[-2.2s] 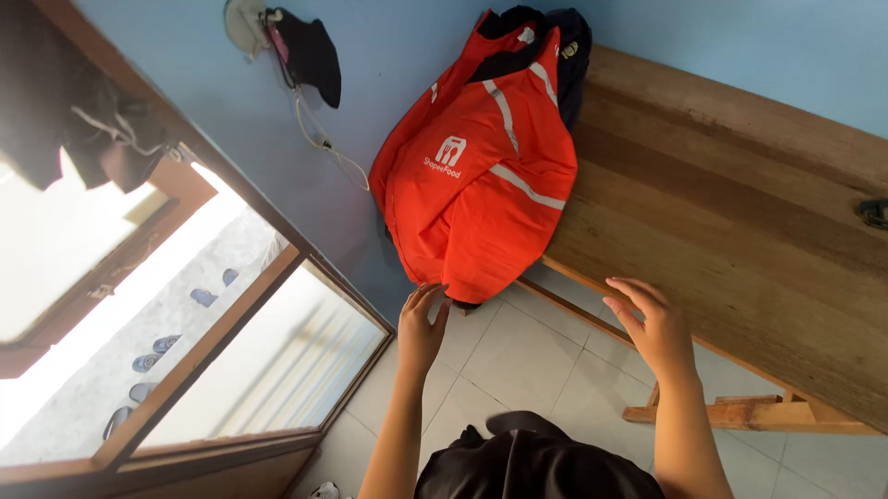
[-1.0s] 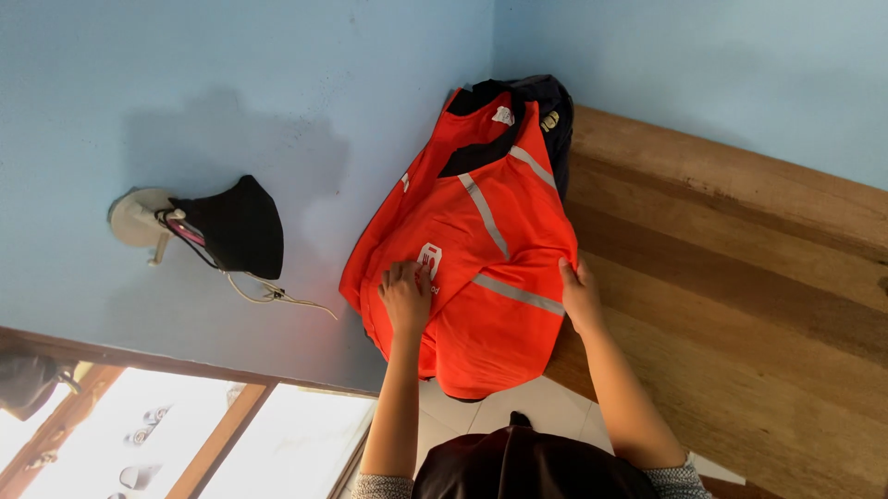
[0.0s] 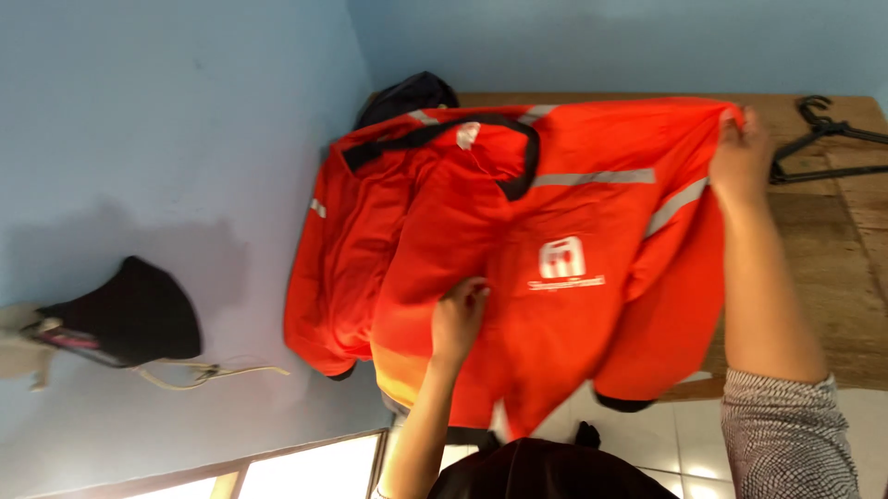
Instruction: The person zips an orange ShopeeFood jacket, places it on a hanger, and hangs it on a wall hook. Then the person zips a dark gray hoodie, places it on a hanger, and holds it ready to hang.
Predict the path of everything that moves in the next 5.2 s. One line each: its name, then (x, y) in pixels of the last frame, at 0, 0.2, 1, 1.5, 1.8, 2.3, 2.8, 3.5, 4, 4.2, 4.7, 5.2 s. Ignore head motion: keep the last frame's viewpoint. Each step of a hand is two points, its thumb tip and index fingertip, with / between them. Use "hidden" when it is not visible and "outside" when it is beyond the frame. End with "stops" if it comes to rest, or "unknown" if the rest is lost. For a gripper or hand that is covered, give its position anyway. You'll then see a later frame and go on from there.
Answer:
orange ShopeeFood jacket: (506, 256) (540, 255) (558, 287) (571, 278) (581, 280) (660, 211) (655, 228) (650, 230) (661, 235) (655, 233) (652, 236) (684, 256)
left hand: (486, 291)/(482, 282) (516, 275)/(510, 263) (528, 190)/(515, 192) (548, 188)/(539, 195) (555, 186)/(552, 192) (626, 52)/(624, 35) (619, 114)/(613, 100) (574, 240)/(561, 209) (515, 343)/(483, 328) (508, 345)/(511, 345) (561, 408)/(547, 411) (635, 423)/(636, 426)
right hand: (731, 113)/(739, 108) (791, 113)/(784, 126) (596, 237)/(619, 202) (611, 219)/(623, 201) (656, 198)/(649, 196) (781, 25)/(774, 43) (693, 129)/(721, 81) (686, 247)/(685, 222) (610, 335)/(612, 307) (619, 365)/(621, 334) (731, 411)/(698, 392) (742, 406)/(731, 408)

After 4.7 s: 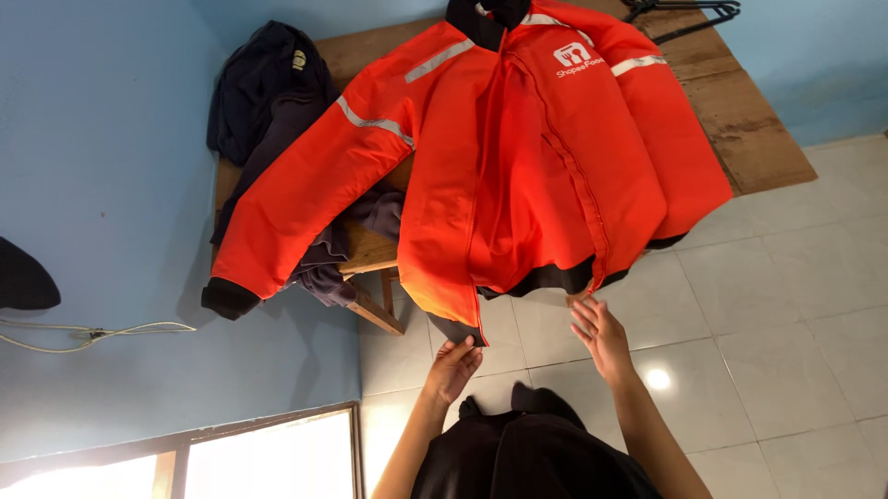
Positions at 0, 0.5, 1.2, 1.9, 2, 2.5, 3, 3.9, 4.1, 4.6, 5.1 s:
orange ShopeeFood jacket: (506, 159) (526, 166) (549, 185) (552, 189) (552, 188) (546, 192) (544, 196) stops
left hand: (466, 341)/(453, 347) (523, 332)/(525, 335) (614, 321)/(611, 324) (614, 322)/(613, 329) (612, 325)/(609, 340) (589, 346)/(585, 358) (569, 350)/(569, 360) (559, 349)/(555, 358) (557, 349)/(555, 359) (544, 338)/(548, 346) (549, 351)/(543, 361)
right hand: (606, 303)/(585, 297) (619, 298)/(612, 303) (635, 329)/(633, 331) (630, 329)/(628, 330) (629, 328)/(627, 329) (607, 339)/(610, 347) (587, 369)/(593, 360) (568, 355)/(564, 345) (569, 349)/(565, 341) (564, 336)/(562, 331) (567, 331)/(568, 324)

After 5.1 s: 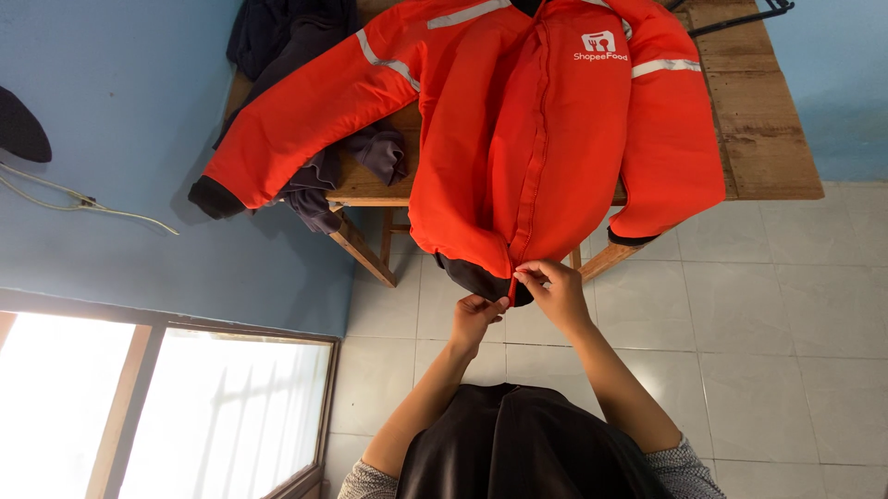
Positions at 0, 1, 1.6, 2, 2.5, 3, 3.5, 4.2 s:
orange ShopeeFood jacket: (516, 139) (519, 120) (507, 116) (507, 119) (507, 121) (514, 125) (521, 112) (525, 139)
left hand: (505, 300)/(498, 309) (507, 278)/(497, 291) (470, 248)/(459, 259) (426, 208)/(412, 198) (418, 198)/(426, 208) (418, 220)/(421, 213) (450, 170)/(439, 137) (506, 111)/(510, 96)
right hand: (517, 274)/(520, 268) (517, 205)/(525, 200) (515, 171)/(519, 166) (485, 143)/(488, 141) (507, 156)/(507, 146) (522, 164)/(521, 152) (534, 163)/(541, 160) (530, 149)/(532, 122)

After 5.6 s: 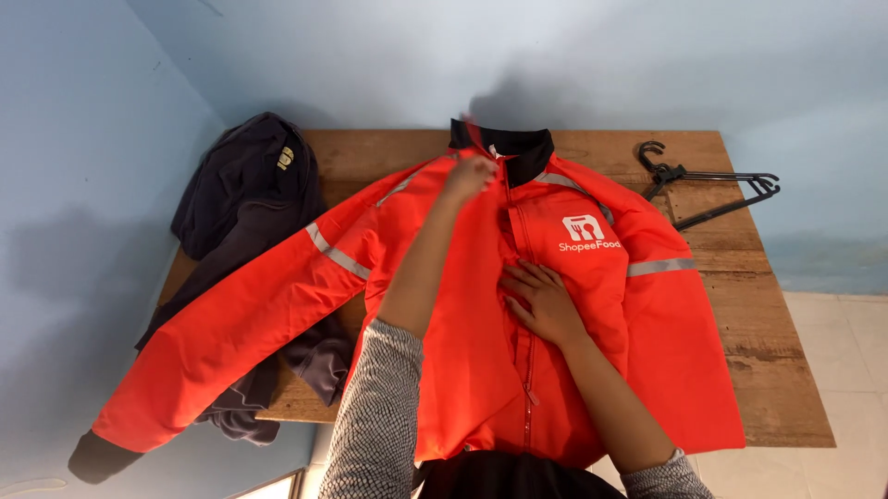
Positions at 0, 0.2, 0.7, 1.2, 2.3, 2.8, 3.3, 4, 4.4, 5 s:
orange ShopeeFood jacket: (493, 291) (493, 298) (493, 306) (497, 307) (495, 309) (497, 316) (499, 323) (497, 313) (497, 311) (502, 308)
left hand: (491, 164)/(494, 169) (509, 228)/(502, 208) (538, 406)/(493, 339) (532, 427)/(497, 372) (525, 424)/(494, 383) (522, 416)/(511, 411) (520, 425)/(509, 432) (521, 377)/(514, 329) (526, 376)/(524, 341) (527, 356)/(524, 343)
right hand: (509, 301)/(504, 284) (511, 299)/(508, 281) (518, 348)/(547, 333) (520, 432)/(521, 400) (528, 407)/(532, 399) (526, 428)/(529, 422) (518, 381)/(529, 376) (521, 425)/(528, 416) (529, 422)/(536, 415) (537, 409)/(542, 399)

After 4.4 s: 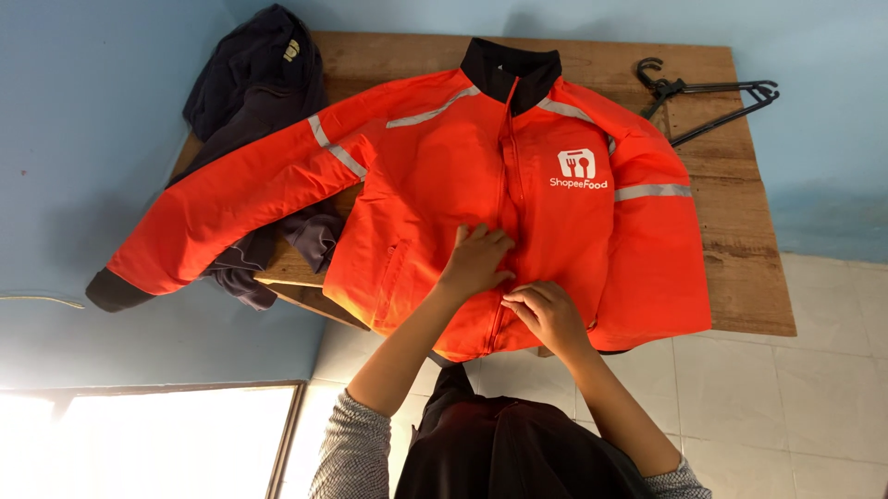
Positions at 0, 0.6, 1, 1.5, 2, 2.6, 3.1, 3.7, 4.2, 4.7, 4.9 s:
left hand: (508, 279)/(510, 247) (511, 257)/(509, 246) (528, 282)/(502, 276) (523, 269)/(502, 274) (519, 326)/(499, 320) (512, 319)/(502, 330) (524, 264)/(495, 259) (514, 260)/(498, 266) (494, 164)/(488, 168) (513, 156)/(494, 155) (499, 157)/(496, 161)
right hand: (505, 304)/(512, 298) (514, 293)/(519, 285) (514, 301)/(519, 295) (514, 301)/(518, 293) (512, 311)/(516, 304) (527, 263)/(534, 258) (519, 238)/(526, 235) (519, 175)/(528, 173) (525, 128)/(533, 127) (518, 160)/(523, 131) (517, 149)/(517, 126)

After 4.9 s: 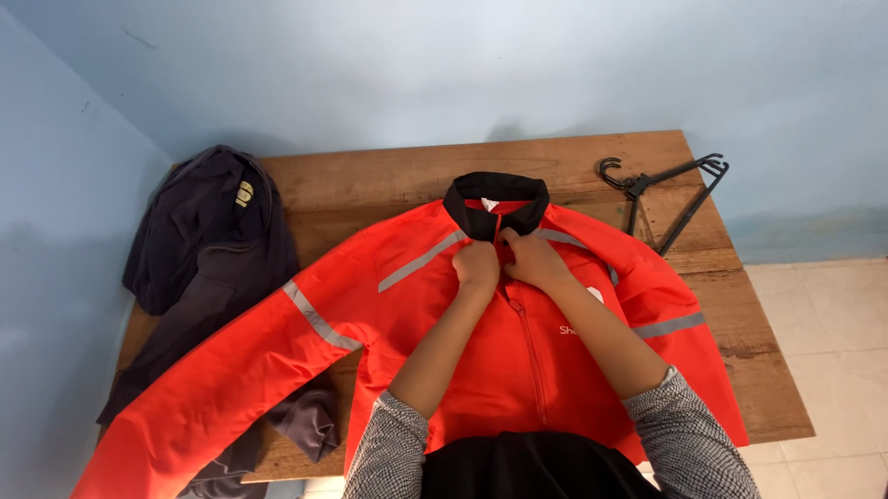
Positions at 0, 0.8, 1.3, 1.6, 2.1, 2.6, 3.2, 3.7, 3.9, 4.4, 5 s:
orange ShopeeFood jacket: (493, 326) (480, 334) (478, 332) (475, 332) (480, 325) (480, 332) (483, 330) (477, 326) (475, 326) (482, 324) (480, 331)
black plastic hanger: (659, 195) (659, 195) (659, 195) (640, 195) (644, 183) (732, 150) (548, 144) (526, 214) (554, 210) (472, 210) (461, 207)
left hand: (485, 256)/(482, 260) (450, 254)/(445, 262) (474, 266)/(471, 255) (475, 263)/(465, 246) (472, 256)/(451, 243) (443, 253)/(431, 242) (437, 243)/(429, 263) (412, 251)/(418, 269) (415, 250)/(417, 274) (457, 244)/(433, 219) (499, 256)/(492, 235)
right hand: (509, 265)/(505, 239) (520, 260)/(506, 255) (596, 200)/(582, 187) (644, 180)/(631, 168) (641, 174)/(644, 163) (709, 152)/(708, 135) (598, 145)/(590, 147) (531, 192)/(528, 189) (548, 190)/(558, 189) (459, 201)/(462, 192) (474, 203)/(459, 177)

